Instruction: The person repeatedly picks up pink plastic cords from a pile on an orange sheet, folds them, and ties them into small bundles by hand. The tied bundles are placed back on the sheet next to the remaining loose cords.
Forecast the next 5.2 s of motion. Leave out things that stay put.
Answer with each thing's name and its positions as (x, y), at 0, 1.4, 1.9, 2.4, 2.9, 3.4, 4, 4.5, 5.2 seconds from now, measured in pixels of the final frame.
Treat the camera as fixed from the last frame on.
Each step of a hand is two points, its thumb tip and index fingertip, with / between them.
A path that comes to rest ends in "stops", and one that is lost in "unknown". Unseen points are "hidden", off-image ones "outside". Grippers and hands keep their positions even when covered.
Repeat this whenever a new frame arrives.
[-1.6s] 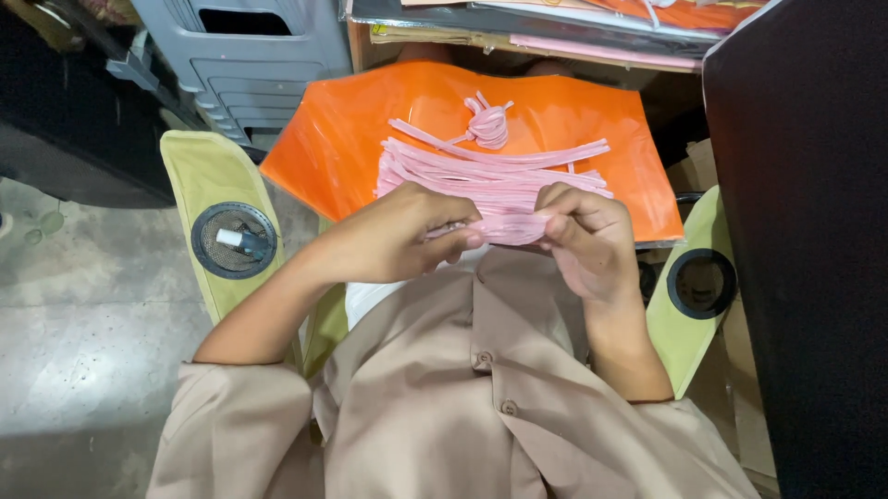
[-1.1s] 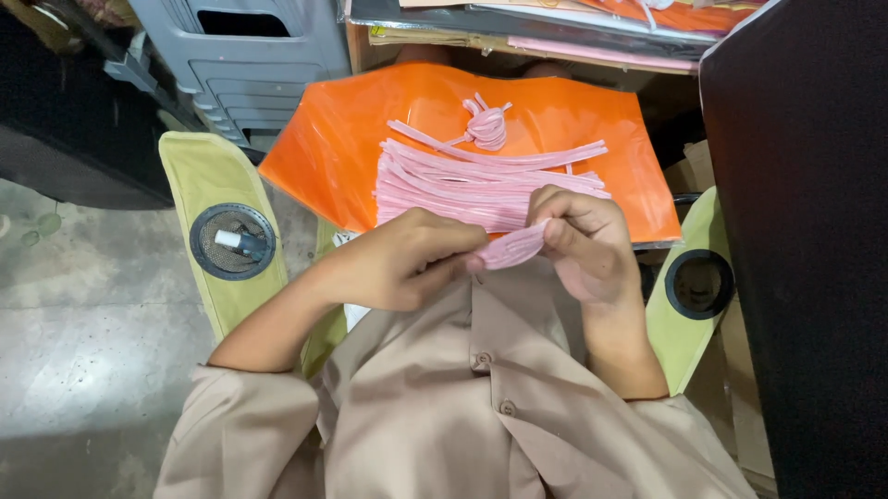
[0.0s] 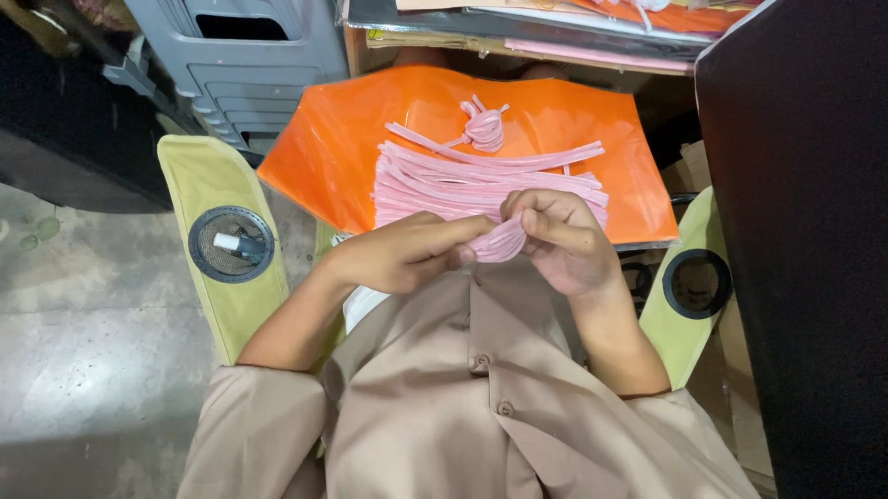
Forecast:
pink cord bundle, petal-shaped: (499, 241) (513, 225) (519, 236) (515, 235) (508, 216) (494, 198) (497, 208) (489, 213) (492, 214)
left hand: (466, 250)/(512, 221) (506, 252)/(505, 275) (509, 265)/(516, 286) (511, 254)/(509, 281) (509, 245)/(510, 252) (481, 211)/(480, 212) (492, 219)/(490, 224) (490, 224)/(483, 231) (487, 227)/(484, 236)
right hand: (525, 214)/(516, 226) (514, 210)/(508, 185) (514, 223)/(502, 217) (513, 247)/(502, 227) (537, 188)/(508, 173) (508, 206)/(504, 212) (500, 223)/(506, 229) (498, 226)/(502, 234) (501, 230)/(501, 236)

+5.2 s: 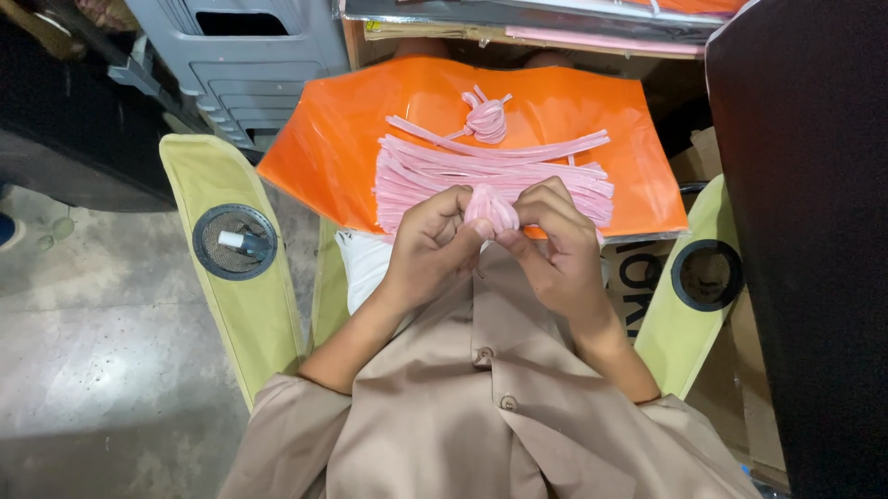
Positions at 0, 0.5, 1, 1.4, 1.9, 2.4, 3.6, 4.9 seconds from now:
pink cord bundle, petal-shaped: (490, 212) (503, 216) (480, 218) (464, 210) (520, 118) (514, 118) (508, 128) (508, 128)
pink cord bundle, petal-shaped: (486, 118) (486, 118) (486, 118) (486, 118) (486, 118) (486, 118) (483, 181) (487, 206)
left hand: (486, 224)/(484, 234) (488, 231)/(488, 234) (485, 220)/(512, 221) (450, 180)/(485, 213) (375, 161)/(402, 139) (371, 163)/(397, 148) (472, 194)/(477, 192) (475, 218)/(480, 212)
right hand: (500, 227)/(501, 234) (498, 236)/(510, 239) (469, 236)/(467, 223) (464, 229)/(458, 218) (539, 141)/(536, 136) (518, 145)/(514, 138) (496, 190)/(498, 199) (485, 223)/(493, 225)

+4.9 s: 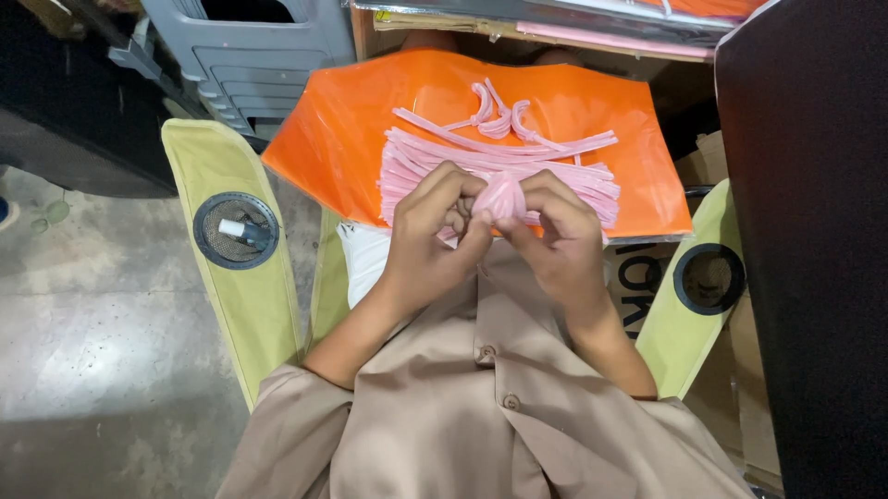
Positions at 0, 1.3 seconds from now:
left hand: (485, 211)/(491, 205) (502, 210)/(502, 222)
right hand: (494, 217)/(503, 219) (515, 214)/(518, 219)

